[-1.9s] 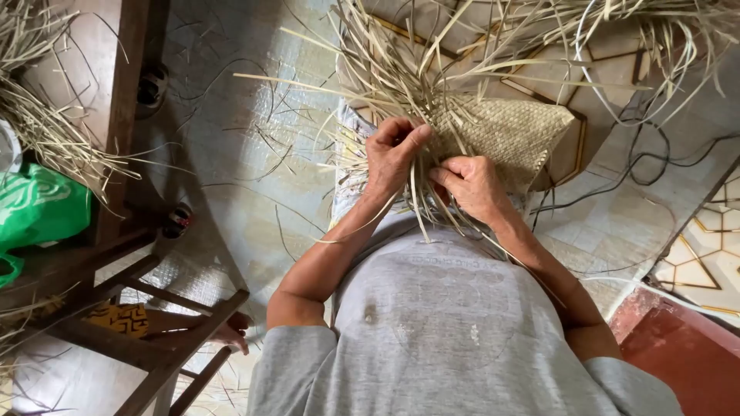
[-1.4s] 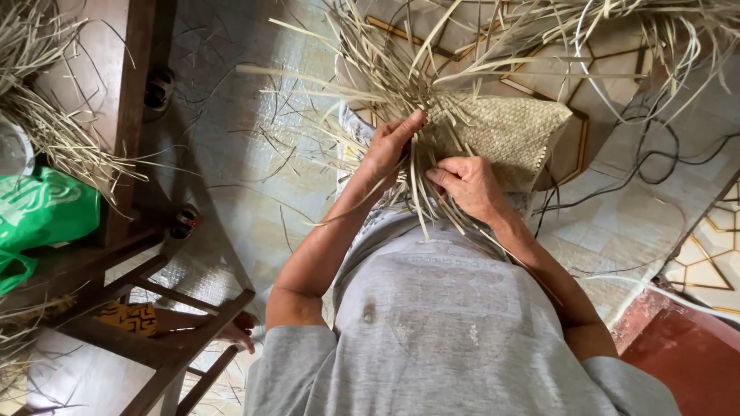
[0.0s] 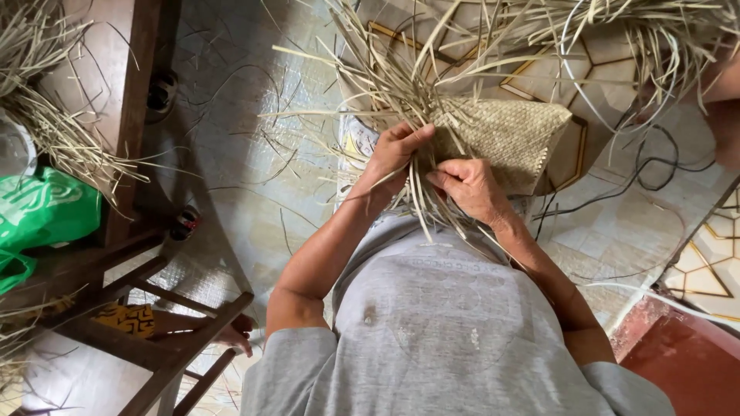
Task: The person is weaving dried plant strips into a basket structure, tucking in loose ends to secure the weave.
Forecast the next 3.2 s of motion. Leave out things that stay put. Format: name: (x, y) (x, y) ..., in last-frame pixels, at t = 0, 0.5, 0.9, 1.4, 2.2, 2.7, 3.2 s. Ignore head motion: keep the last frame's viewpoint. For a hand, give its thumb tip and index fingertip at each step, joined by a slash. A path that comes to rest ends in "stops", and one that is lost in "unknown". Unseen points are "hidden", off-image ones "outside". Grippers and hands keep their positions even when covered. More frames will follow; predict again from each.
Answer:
partly woven straw basket: (486, 143) (478, 144) (485, 163) (483, 160) (483, 162) (479, 161) (480, 167)
left hand: (434, 129)/(431, 131) (456, 118)/(439, 117) (447, 131)/(435, 124) (439, 127)/(431, 104) (440, 128)/(428, 124) (446, 123)/(436, 121) (436, 127)/(425, 134)
right hand: (428, 176)/(437, 191) (460, 124)/(473, 100) (458, 134)/(457, 127) (446, 126)/(434, 124) (444, 134)/(433, 117) (441, 121)/(443, 113) (434, 149)/(430, 150)

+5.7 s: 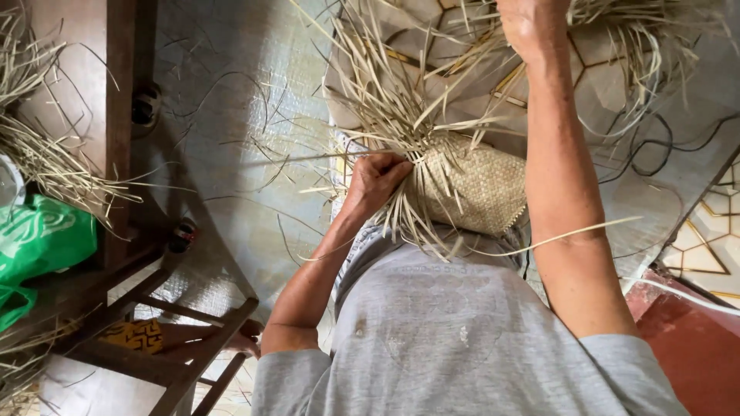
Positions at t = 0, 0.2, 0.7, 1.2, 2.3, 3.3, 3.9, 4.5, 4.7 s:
partly woven straw basket: (465, 183) (464, 183) (480, 191) (496, 178) (498, 190) (496, 181) stops
long dried plant strip: hidden hidden hidden (378, 114) (395, 57) (316, 99) (309, 123) (148, 75) (315, 172)
left hand: (408, 167)/(409, 166) (404, 170)/(405, 166) (453, 158)/(450, 152) (362, 125)/(362, 113) (381, 60)/(402, 75) (374, 118)/(367, 112) (195, 70)/(190, 80) outside (239, 157)/(237, 188)
right hand: outside (490, 10)/(485, 7) (445, 175)/(461, 102) (496, 157)/(492, 92) (484, 172)/(470, 109) (395, 133)/(381, 104) (407, 124)/(401, 121) (410, 94)/(406, 85) (481, 109)/(467, 76)

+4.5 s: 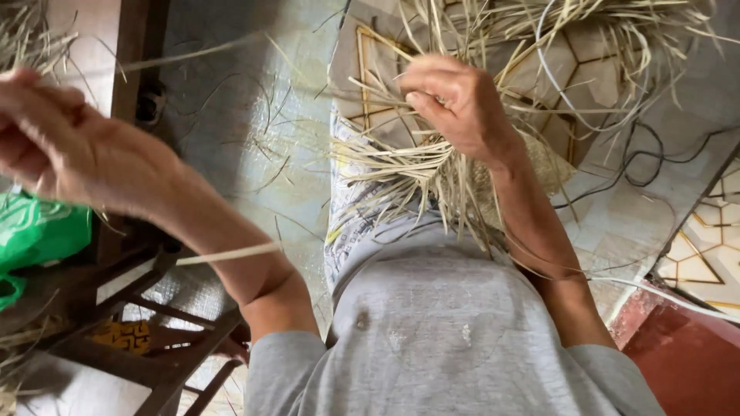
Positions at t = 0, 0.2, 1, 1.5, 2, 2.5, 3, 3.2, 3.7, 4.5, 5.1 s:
long dried plant strip: (173, 59) (325, 144) (405, 152) (371, 117) (338, 84) (308, 53) (447, 109) (434, 113) (463, 130) (483, 150) (486, 152)
left hand: (24, 100)/(13, 101) (256, 125)/(253, 153) (446, 142)/(437, 137) (384, 135)/(381, 146) (418, 131)/(410, 130) (323, 52)/(279, 30) (425, 111)/(432, 108) (408, 108)/(412, 107) (434, 139)/(428, 136) (456, 150)/(449, 157) (456, 157)/(448, 161)
right hand: (414, 92)/(411, 83) (481, 92)/(468, 59) (521, 72)/(511, 83) (547, 100)/(540, 92) (524, 119)/(489, 124) (506, 137)/(503, 134) (461, 127)/(462, 124) (461, 136)/(454, 137) (487, 133)/(483, 129) (497, 154)/(504, 133) (493, 163)/(500, 145)

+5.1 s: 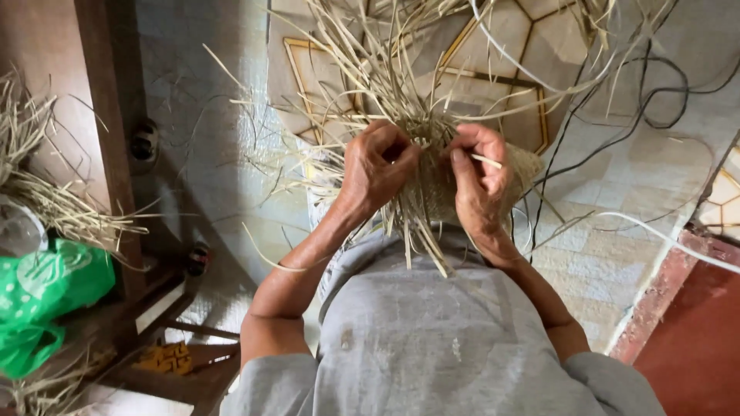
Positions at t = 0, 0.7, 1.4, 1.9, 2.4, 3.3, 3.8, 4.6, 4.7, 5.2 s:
partly woven straw basket: (465, 176) (464, 187) (465, 193) (459, 192) (456, 191) (464, 191) (475, 184) (465, 180) (459, 179) (456, 179)
left hand: (415, 158)/(408, 163) (418, 147)/(416, 156) (392, 153)/(396, 167) (413, 163)/(411, 160) (415, 154)/(414, 151) (409, 138)/(410, 155) (419, 166)/(419, 161) (407, 184)/(408, 176) stops
right hand: (454, 157)/(457, 137) (429, 174)/(444, 139) (448, 289)/(442, 291) (435, 162)/(426, 153) (444, 148)/(432, 138) (432, 145)/(432, 142) (420, 204)/(412, 194) (423, 205)/(414, 200) (430, 193)/(424, 186) (426, 229)/(425, 236)

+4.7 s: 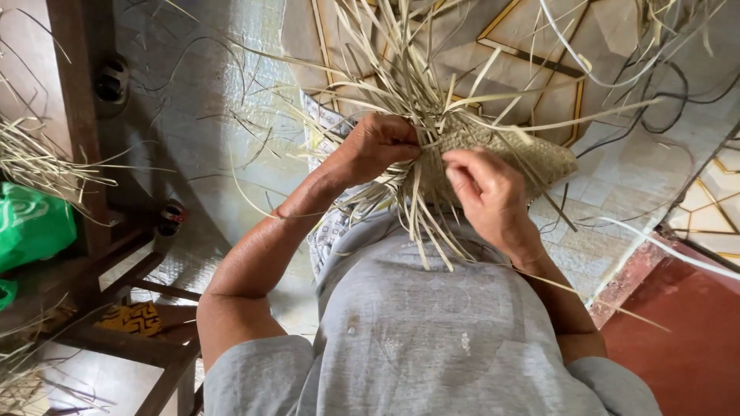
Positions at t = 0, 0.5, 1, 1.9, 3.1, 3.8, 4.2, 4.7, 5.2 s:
partly woven straw basket: (486, 162) (486, 161) (488, 157) (484, 166) (477, 161) (469, 169) (475, 165) stops
right hand: (446, 172)/(441, 164) (457, 215)/(452, 222) (464, 217)/(451, 217) (442, 175)/(454, 175) (419, 139)/(420, 133) (420, 135)/(424, 136) (429, 156)/(421, 159) (423, 118)/(410, 125) (429, 139)/(430, 135)

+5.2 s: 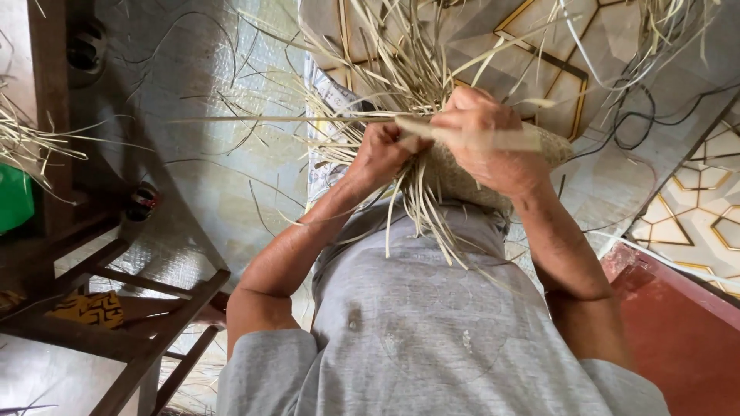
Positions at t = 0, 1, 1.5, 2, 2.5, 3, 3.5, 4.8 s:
left hand: (431, 141)/(430, 139) (437, 142)/(429, 140) (433, 139)/(427, 145) (429, 136)/(431, 129) (433, 136)/(429, 143) (437, 148)/(432, 146) (429, 132)/(429, 130) (447, 138)/(430, 145)
right hand: (437, 132)/(438, 128) (436, 119)/(434, 127) (441, 130)/(440, 129) (436, 148)/(436, 145) (441, 152)/(436, 151) (433, 100)/(436, 110) (442, 118)/(439, 114) (463, 223)/(442, 232)

